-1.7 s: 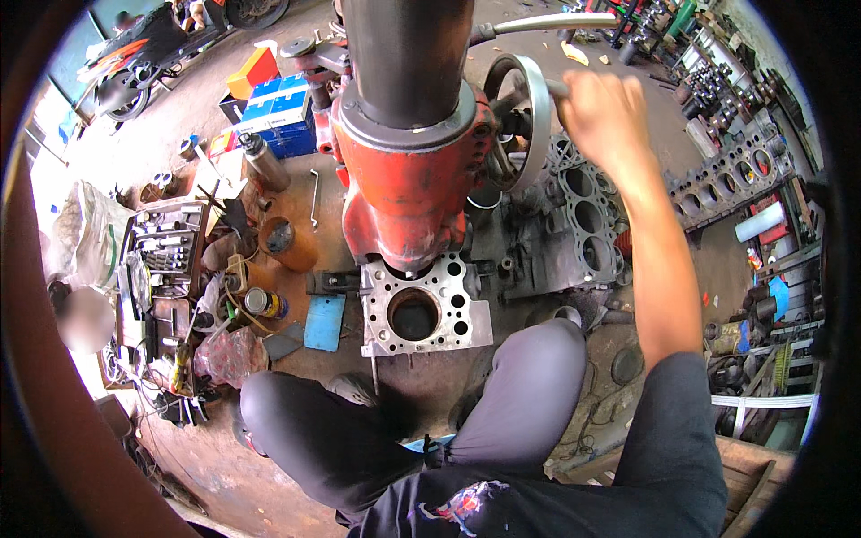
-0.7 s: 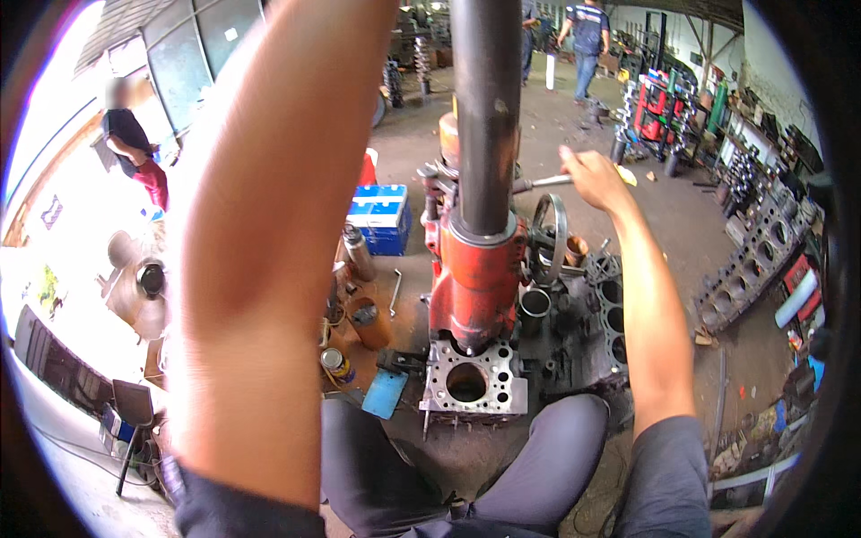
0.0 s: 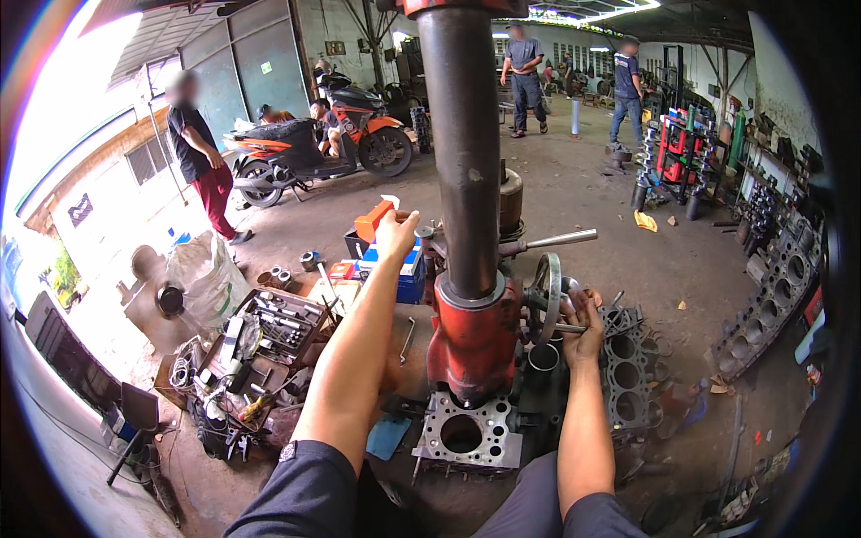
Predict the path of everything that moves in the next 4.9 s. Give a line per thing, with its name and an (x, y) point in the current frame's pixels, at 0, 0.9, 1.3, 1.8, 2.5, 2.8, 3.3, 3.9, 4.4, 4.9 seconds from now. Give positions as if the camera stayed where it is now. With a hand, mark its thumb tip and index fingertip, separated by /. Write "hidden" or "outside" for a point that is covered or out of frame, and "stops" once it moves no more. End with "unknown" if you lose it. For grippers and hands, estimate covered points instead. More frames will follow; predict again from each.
metal spoked handwheel: (545, 299) (536, 302) (545, 305) (542, 302) (539, 298) (554, 293) (570, 297) (584, 297) (564, 291) (549, 297)
blue plastic sheet: (387, 436) (387, 436) (387, 436) (387, 436) (387, 436) (387, 436) (387, 436) (365, 429) (391, 399) (465, 427)
left hand: (416, 214)/(407, 218) (406, 218)/(417, 218) (385, 235)/(384, 225) (656, 233)/(605, 232) (304, 367)/(305, 356) (294, 430)/(292, 431) (380, 429)/(372, 424) (356, 422)/(357, 424) (361, 404)/(359, 397) (457, 438)/(457, 432)
right hand: (591, 302)/(579, 293) (538, 307)/(528, 304) (546, 304)/(530, 302) (541, 307)/(531, 303) (600, 291)/(598, 285) (561, 287)/(555, 276) (580, 290)/(568, 288) (588, 278)/(580, 276) (575, 285)/(561, 286) (566, 280)/(553, 287)

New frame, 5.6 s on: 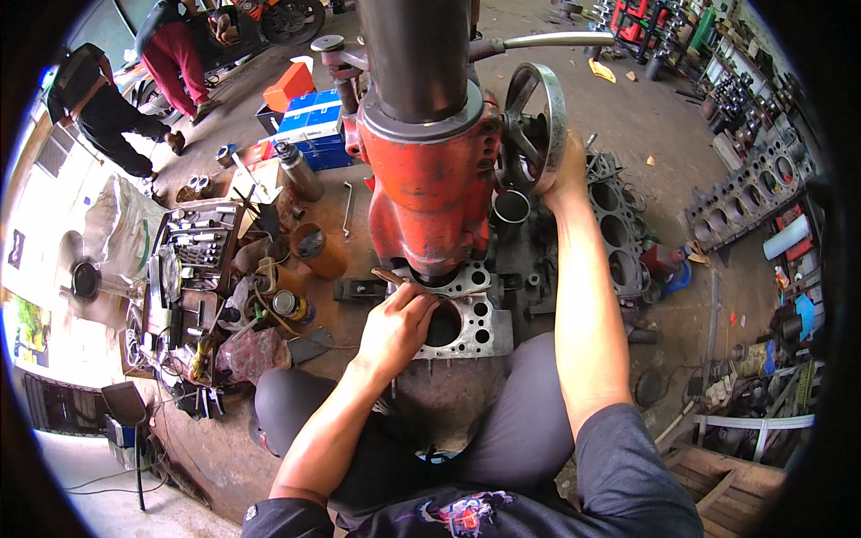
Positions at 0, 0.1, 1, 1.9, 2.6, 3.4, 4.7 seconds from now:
blue plastic sheet: (441, 295) (440, 291) (418, 275) (416, 272) (413, 272) (413, 274) (412, 266)
left hand: (434, 308)/(432, 302) (438, 305)/(436, 298) (297, 284)/(284, 270) (188, 335)/(171, 335) (208, 254)/(194, 251) (221, 191)/(216, 198) (419, 285)/(400, 274)
right hand: (548, 117)/(532, 120) (559, 119)/(544, 118) (450, 287)/(460, 279) (448, 276)/(459, 268) (446, 278)/(458, 276) (445, 279)/(458, 277) (439, 271)/(460, 274)

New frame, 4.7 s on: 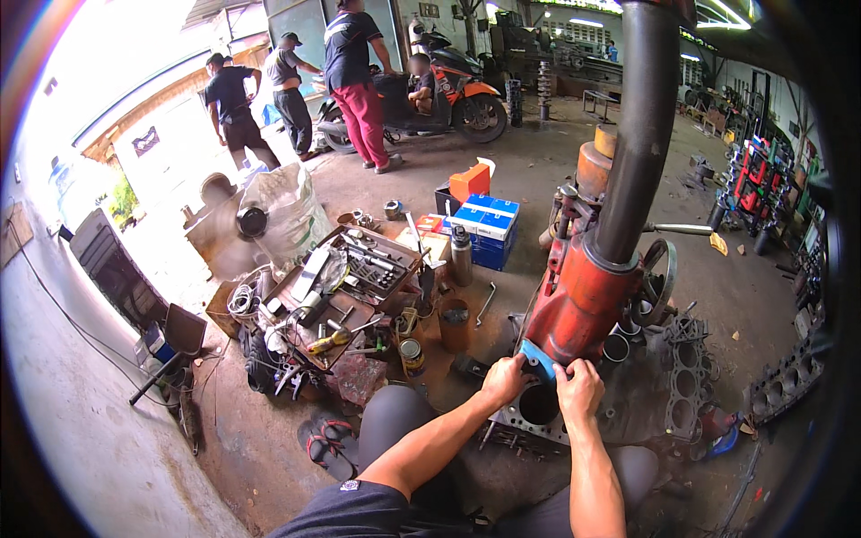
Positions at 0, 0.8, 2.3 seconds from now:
left hand: (533, 378)/(521, 365) (433, 432)/(417, 393) outside
right hand: (557, 368)/(572, 375) (614, 467)/(643, 443) outside

